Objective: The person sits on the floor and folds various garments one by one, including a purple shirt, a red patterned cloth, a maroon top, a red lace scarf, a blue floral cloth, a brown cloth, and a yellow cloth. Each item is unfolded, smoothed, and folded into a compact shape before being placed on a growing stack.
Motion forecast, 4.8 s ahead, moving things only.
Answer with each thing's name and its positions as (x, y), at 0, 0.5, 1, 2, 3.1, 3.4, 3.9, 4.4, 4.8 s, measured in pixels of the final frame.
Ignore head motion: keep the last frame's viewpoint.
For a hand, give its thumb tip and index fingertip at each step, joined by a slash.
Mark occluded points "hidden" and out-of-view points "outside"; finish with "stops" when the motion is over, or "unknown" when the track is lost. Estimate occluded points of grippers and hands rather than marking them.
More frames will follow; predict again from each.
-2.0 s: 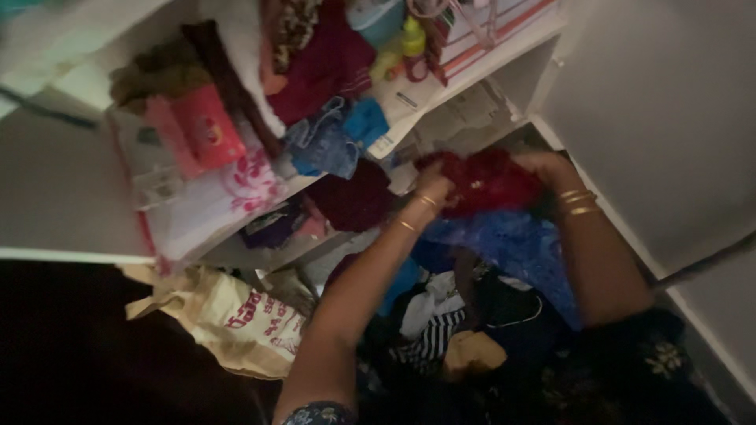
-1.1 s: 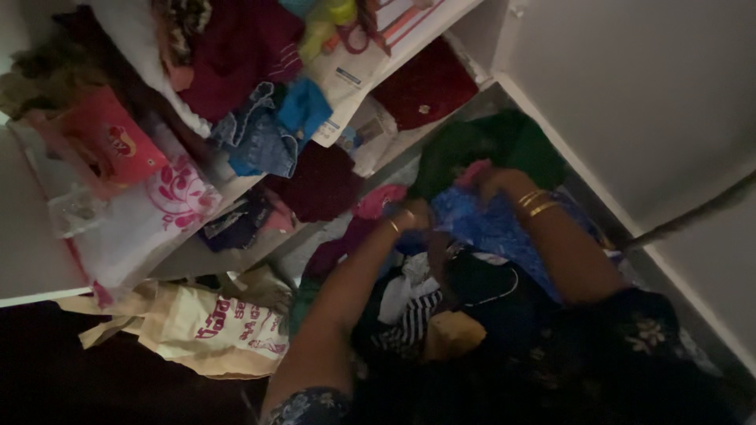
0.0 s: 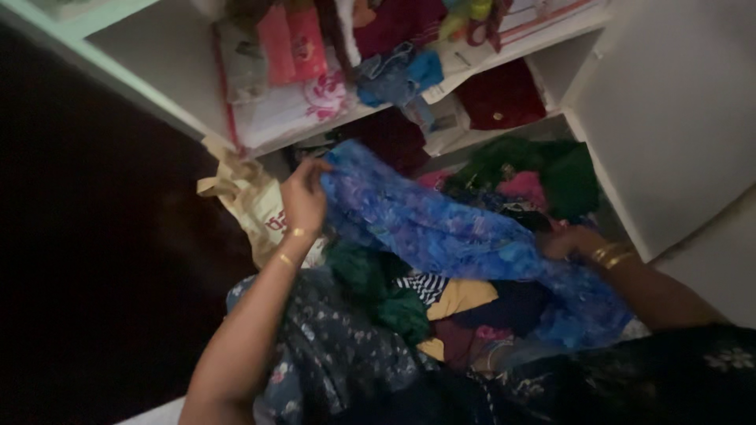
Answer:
blue floral cloth: (449, 230) (433, 256) (491, 263) (459, 271) (429, 330) (452, 322) (406, 308) (501, 264) (535, 261)
left hand: (314, 170)/(323, 166) (315, 187)/(326, 176) (443, 206)/(444, 194) (445, 250)/(451, 221) (440, 268)/(451, 250) (460, 304)/(459, 266) (481, 257)/(502, 240) (427, 203)/(438, 155) (438, 225)/(452, 195)
right hand: (538, 256)/(540, 255) (567, 326)/(573, 317) (591, 269)/(566, 255) (516, 300)/(524, 273) (515, 324)/(495, 289) (526, 298)/(523, 267) (489, 305)/(510, 243) (685, 229)/(701, 180) (651, 179)/(643, 150)

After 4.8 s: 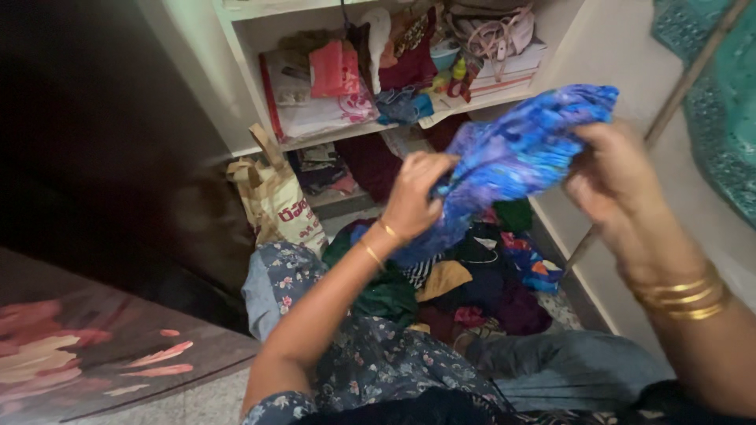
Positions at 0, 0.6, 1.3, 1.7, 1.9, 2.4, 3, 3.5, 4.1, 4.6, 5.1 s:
blue floral cloth: (514, 153) (475, 215) (453, 267) (458, 284) (456, 283) (500, 225) (456, 333) (458, 300) (436, 264) (471, 282) (456, 277)
left hand: (443, 183)/(451, 160) (453, 152)/(466, 156) (411, 210)/(425, 217) (442, 262)/(447, 248) (444, 254)/(448, 241) (467, 196)/(475, 185) (428, 248)/(439, 246) (421, 262)/(446, 265) (415, 256)/(436, 255) (431, 255)/(440, 249) (435, 275)/(420, 233)
right hand: (566, 120)/(559, 107) (556, 155)/(538, 144) (483, 236)/(466, 230) (490, 251)/(480, 242) (505, 256)/(495, 251) (518, 222)/(504, 226) (482, 270)/(469, 271) (474, 235)/(460, 233) (543, 274)/(540, 273) (495, 268)/(468, 255) (496, 266)/(474, 254)

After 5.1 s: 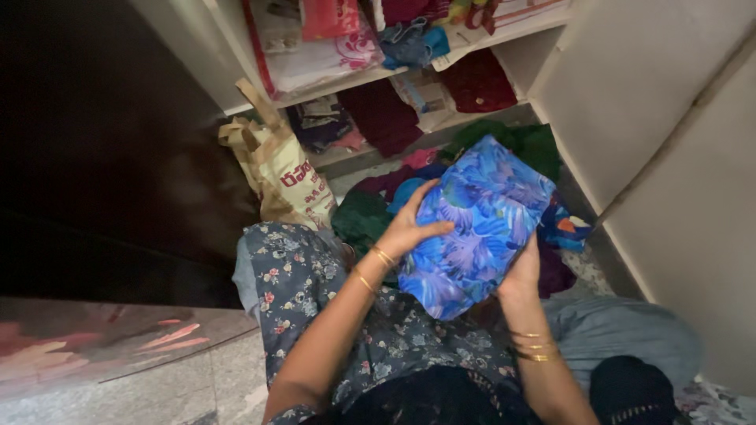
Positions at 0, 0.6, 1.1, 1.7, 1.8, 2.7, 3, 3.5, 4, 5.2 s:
blue floral cloth: (478, 228) (470, 240) (489, 247) (424, 186) (419, 168) (381, 134) (369, 109) (360, 102) (361, 93) (385, 106)
left hand: (456, 229)/(442, 179) (450, 234)/(453, 215) (460, 268)/(470, 246) (411, 175)/(400, 159) (408, 170)/(392, 149) (405, 221)/(422, 204) (393, 196)/(393, 179) (386, 179)/(387, 155) (383, 188)/(383, 162) (404, 193)/(401, 190)
right hand: (525, 216)/(500, 202) (498, 221)/(472, 211) (565, 220)/(535, 204) (460, 210)/(450, 207) (455, 199)/(443, 197) (442, 191)/(432, 195) (418, 170)/(417, 164) (381, 113)/(383, 111) (384, 117)/(400, 102) (494, 258)/(497, 245)

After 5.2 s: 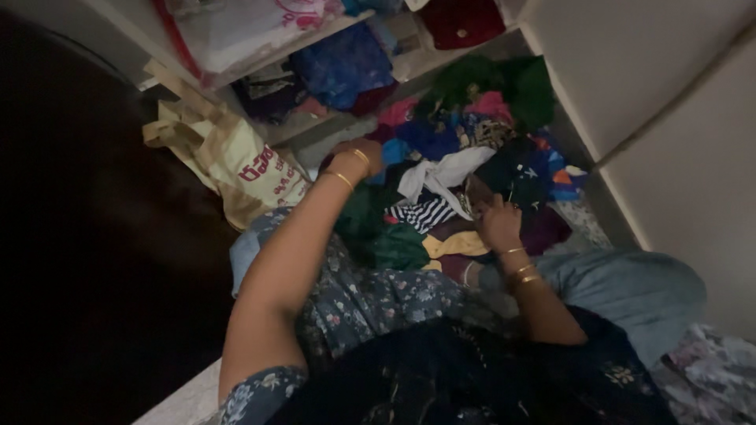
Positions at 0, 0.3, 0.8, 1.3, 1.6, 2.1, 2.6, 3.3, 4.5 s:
brown cloth: (472, 203) (474, 221) (569, 161) (460, 133) (464, 157) (462, 184) (491, 177) (466, 109) (498, 213)
yellow cloth: (455, 244) (455, 244) (455, 244) (471, 211) (510, 183) (448, 183) stops
dark green garment: (378, 234) (378, 234) (378, 234) (379, 228) (380, 224) (382, 215) (385, 315) stops
left hand: (375, 163)/(371, 159) (396, 183)/(391, 170) (468, 222)/(465, 210) (409, 85)/(418, 88) (452, 212)/(446, 170) (386, 222)/(380, 211) (413, 208)/(415, 179) (478, 53)/(462, 12) (470, 223)/(475, 185)
right hand: (477, 219)/(479, 205) (502, 212)/(499, 197) (678, 150)/(707, 131) (476, 214)/(479, 194) (512, 185)/(538, 162) (471, 247)/(484, 242) (527, 154)/(517, 142) (490, 185)/(481, 171) (548, 197)/(540, 184)

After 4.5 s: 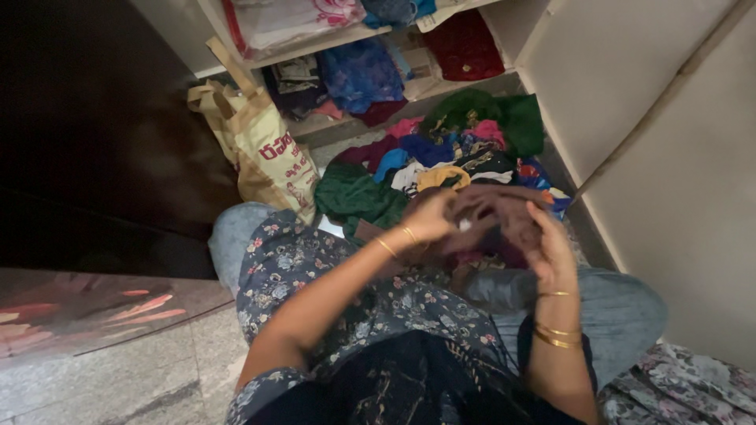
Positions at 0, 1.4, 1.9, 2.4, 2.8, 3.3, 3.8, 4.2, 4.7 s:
brown cloth: (484, 222) (515, 206) (553, 184) (598, 269) (605, 301) (567, 199) (463, 192) (455, 181) (484, 177)
left hand: (459, 228)/(465, 195) (483, 179)/(492, 165) (516, 185)/(553, 160) (468, 247)/(488, 236) (444, 251)/(460, 249) (471, 224)/(483, 193) (461, 193)/(459, 179) (448, 192)/(454, 160) (471, 186)/(478, 182)
right hand: (530, 210)/(524, 200) (539, 192)/(553, 158) (563, 215)/(613, 132) (622, 237)/(626, 202) (579, 238)/(581, 215) (544, 216)/(537, 190) (513, 191)/(494, 172) (499, 181)/(475, 156) (537, 184)/(533, 168)

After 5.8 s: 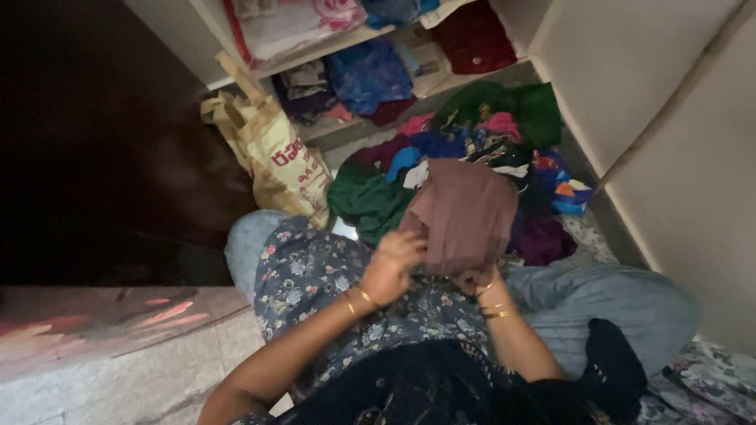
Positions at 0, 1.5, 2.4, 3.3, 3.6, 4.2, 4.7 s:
brown cloth: (463, 218) (423, 202) (412, 68) stops
yellow cloth: (454, 188) (454, 188) (454, 188) (473, 199) (526, 184) (431, 231) (436, 228)
dark green garment: (369, 201) (369, 201) (369, 201) (388, 221) (387, 209) (380, 207) (380, 207)
left hand: (405, 267)/(424, 258) (408, 184)/(394, 159) (409, 182)/(408, 171) (417, 189)/(417, 190) (437, 244)/(438, 220) (428, 222)/(424, 204) (408, 223)/(404, 220)
right hand: (481, 223)/(466, 204) (432, 213)/(429, 210) (425, 111)/(435, 98) (472, 194)/(479, 187) (562, 135)/(568, 122) (520, 185)/(518, 186) (430, 273)/(423, 261)

